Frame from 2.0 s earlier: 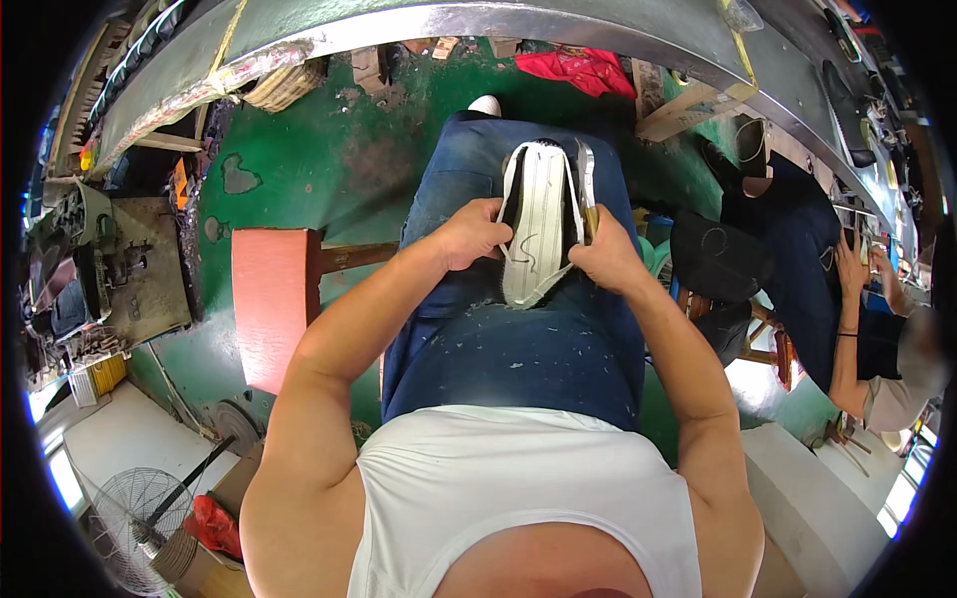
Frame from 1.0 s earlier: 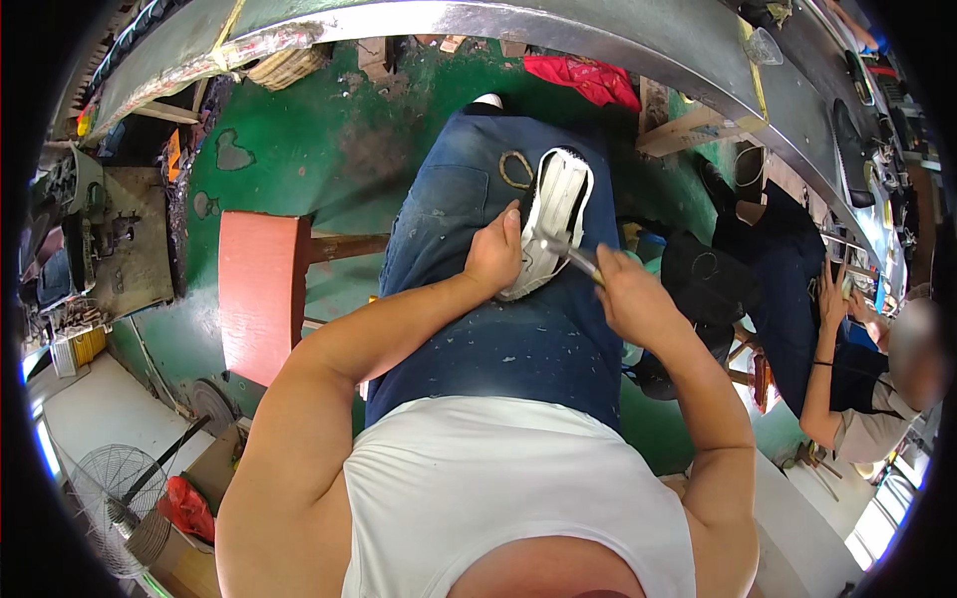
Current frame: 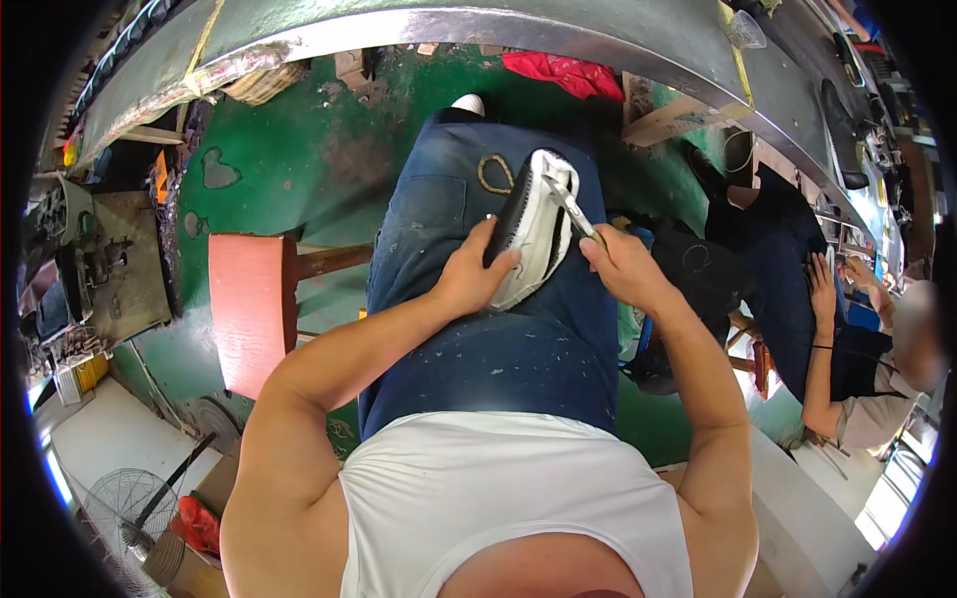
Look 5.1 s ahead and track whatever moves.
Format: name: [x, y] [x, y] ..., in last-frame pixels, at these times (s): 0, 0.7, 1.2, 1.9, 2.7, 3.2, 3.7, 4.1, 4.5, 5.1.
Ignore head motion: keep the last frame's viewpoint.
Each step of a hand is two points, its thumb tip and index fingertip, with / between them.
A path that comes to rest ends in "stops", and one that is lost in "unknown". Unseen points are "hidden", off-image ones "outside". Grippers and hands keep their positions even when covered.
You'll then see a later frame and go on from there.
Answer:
metal lasting pliers: [577, 215] [616, 234] [571, 248] [554, 232] [608, 231] [573, 258] [557, 279] [548, 311] [560, 306] [594, 247]
black shoe with white insole: [535, 227] [515, 232] [543, 235] [528, 227] [531, 231] [527, 229] [531, 232] [536, 230] [537, 237] [530, 235]
left hand: [517, 266]/[503, 204] [551, 179]/[537, 156] [515, 245]/[518, 238] [526, 192]/[527, 174] [544, 190]/[540, 192] [547, 198]/[542, 200] [541, 214]/[532, 190] [540, 229]/[528, 193] [520, 279]/[501, 221] [540, 216]/[515, 188]
right hand: [582, 246]/[591, 245] [601, 268]/[599, 259] [586, 293]/[586, 274] [558, 268]/[561, 267] [612, 255]/[604, 264] [593, 282]/[605, 289] [572, 304]/[577, 297] [566, 336]/[584, 321] [584, 326]/[594, 336] [604, 278]/[608, 275]

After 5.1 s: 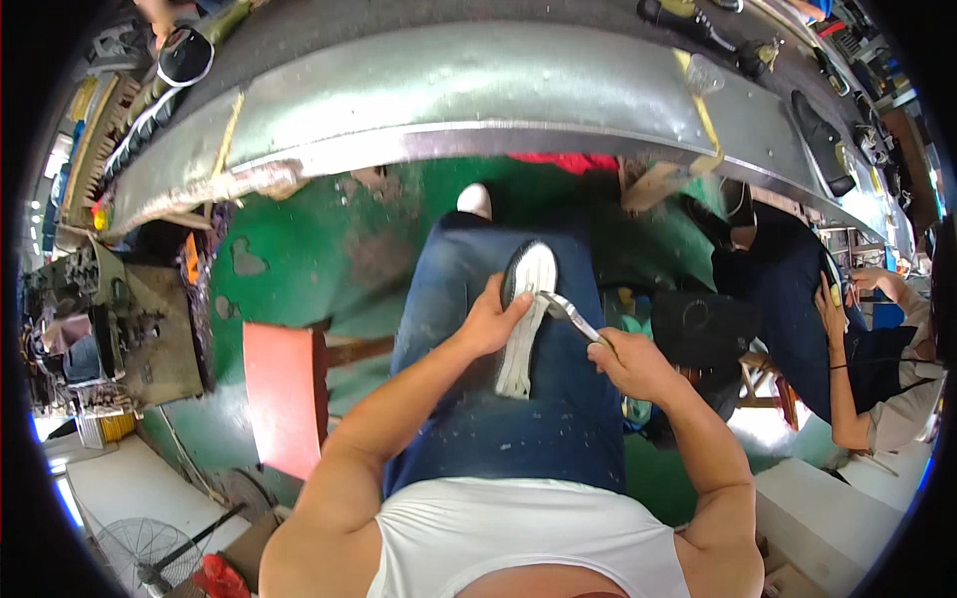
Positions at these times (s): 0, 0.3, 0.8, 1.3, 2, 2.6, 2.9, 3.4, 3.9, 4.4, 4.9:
metal lasting pliers: [579, 321] [605, 133] [569, 40] [576, 40] [567, 41] [560, 40] [553, 39] [551, 35] [543, 36] [537, 31] [538, 24]
black shoe with white insole: [525, 317] [450, 273] outside outside stops
black shoe with white insole: hidden hidden hidden outside outside outside outside outside outside [323, 41] [356, 83]
black shoe with white insole: hidden hidden hidden outside outside outside outside outside outside outside [294, 55]
left hand: [530, 298]/[508, 274] [448, 223]/[447, 218] outside outside outside outside outside outside outside [262, 58]/[253, 90] [332, 143]/[293, 122]
right hand: [590, 349]/[597, 345] [622, 164]/[638, 128] [590, 56]/[599, 42] [594, 59]/[601, 41] [588, 61]/[593, 39] [585, 61]/[590, 36] [579, 62]/[584, 36] [569, 53]/[579, 34] [561, 56]/[571, 37] [554, 54]/[566, 37] [553, 43]/[568, 29]

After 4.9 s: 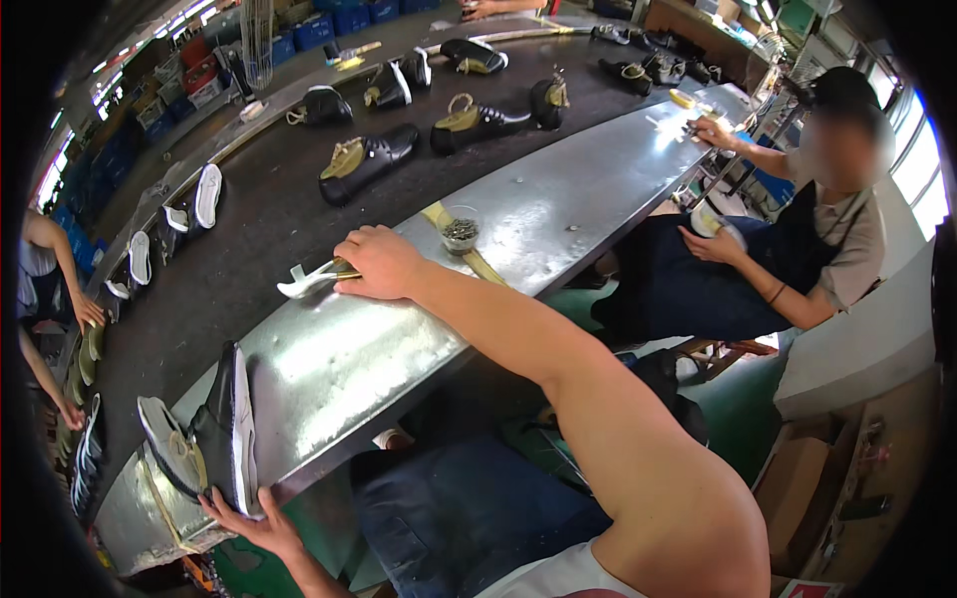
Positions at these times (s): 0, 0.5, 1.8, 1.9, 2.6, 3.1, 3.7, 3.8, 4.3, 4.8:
metal lasting pliers: [318, 278] [485, 454] [481, 501] [483, 501] [543, 534] [479, 440] [466, 438] [471, 438] [530, 510] [503, 523]
black shoe with white insole: [229, 428] [245, 433] [474, 536] [473, 536] [464, 549] [487, 526] [493, 518] [491, 518] [489, 507] [476, 498]
black shoe with white insole: [172, 446] [169, 477] [185, 477] stops
left hand: [252, 489]/[212, 488] [265, 477]/[226, 470] [437, 512]/[418, 489] [436, 513]/[416, 490] [435, 529]/[411, 504] [476, 513]/[440, 468] [480, 532]/[476, 489] [474, 533]/[474, 490] [499, 546]/[455, 506] [444, 517]/[448, 502]
right hand: [341, 289]/[345, 260] [506, 473]/[501, 436] [512, 517]/[510, 507] [508, 513]/[504, 502] [573, 543]/[549, 534] [479, 501]/[474, 457] [477, 477]/[475, 449] [483, 479]/[479, 450] [555, 515]/[542, 499] [533, 525]/[531, 512]

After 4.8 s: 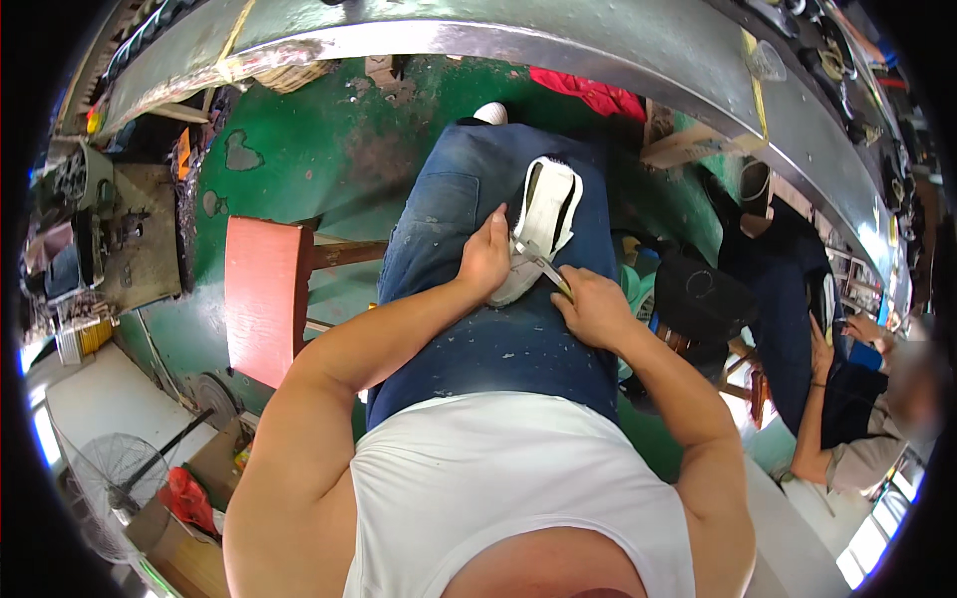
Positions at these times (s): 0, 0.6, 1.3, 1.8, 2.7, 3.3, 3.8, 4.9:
metal lasting pliers: [544, 269] [576, 233] [576, 264] [574, 226] [621, 284] [572, 281] [568, 276] [592, 267]
black shoe with white insole: [540, 229] [546, 229] [549, 230] [546, 239] [544, 231] [552, 259] [550, 245] [545, 239]
left hand: [500, 216]/[507, 212] [528, 245]/[533, 203] [528, 255]/[543, 211] [524, 272]/[519, 223] [588, 195]/[570, 160] [524, 265]/[525, 261] [531, 247]/[525, 213] [537, 249]/[555, 214]
right hand: [565, 296]/[575, 284] [592, 260]/[598, 251] [595, 290]/[596, 275] [580, 244]/[595, 249] [602, 308]/[601, 291] [592, 321]/[599, 298] [570, 306]/[574, 291] [595, 284]/[583, 290]

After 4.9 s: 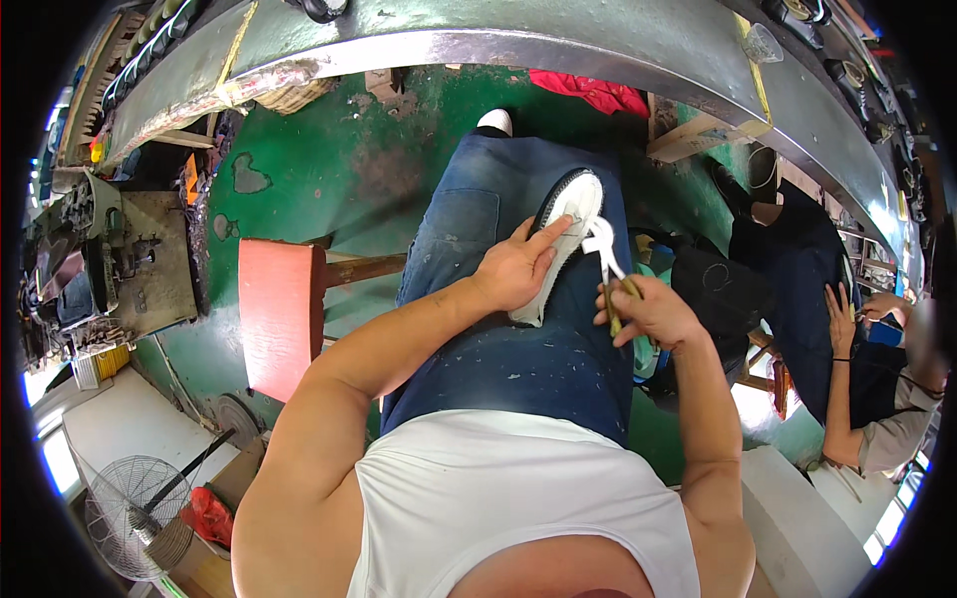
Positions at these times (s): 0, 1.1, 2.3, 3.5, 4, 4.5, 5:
metal lasting pliers: [607, 269] [575, 272] [671, 26] outside outside outside outside
black shoe with white insole: [558, 244] [559, 250] outside outside outside outside outside
left hand: [551, 254]/[566, 218] [542, 274]/[527, 224] outside outside outside outside outside
right hand: [611, 286]/[599, 293] [591, 294]/[597, 287] [684, 52]/[703, 37] outside outside outside outside

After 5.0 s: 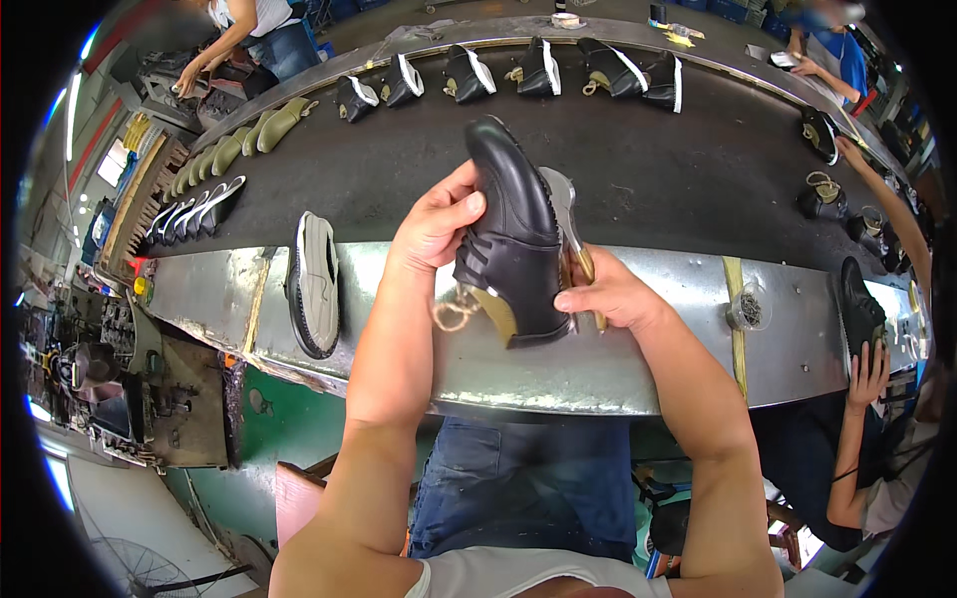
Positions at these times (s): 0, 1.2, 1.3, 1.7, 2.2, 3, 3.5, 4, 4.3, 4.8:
metal lasting pliers: [574, 239] [619, 215] [616, 212] [619, 211] [614, 210] [593, 559] [574, 554] [567, 552] [567, 545] [580, 540]
black shoe with white insole: [511, 236] [540, 261] [538, 259] [541, 256] [538, 254] [544, 528] [546, 532] [545, 529] [546, 528] [555, 532]
left hand: [487, 196]/[509, 158] [507, 180]/[539, 218] [481, 175]/[528, 204] [532, 221]/[549, 207] [551, 248]/[547, 198] [536, 551]/[541, 497] [539, 561]/[546, 501] [539, 557]/[547, 500] [537, 557]/[542, 498] [548, 553]/[547, 495]
right hand: [555, 301]/[536, 254] [574, 226]/[580, 216] [577, 226]/[583, 216] [579, 225]/[584, 217] [579, 222]/[585, 221] [599, 579]/[596, 570] [582, 580]/[581, 577] [570, 578]/[572, 574] [572, 567]/[574, 560] [587, 573]/[589, 566]

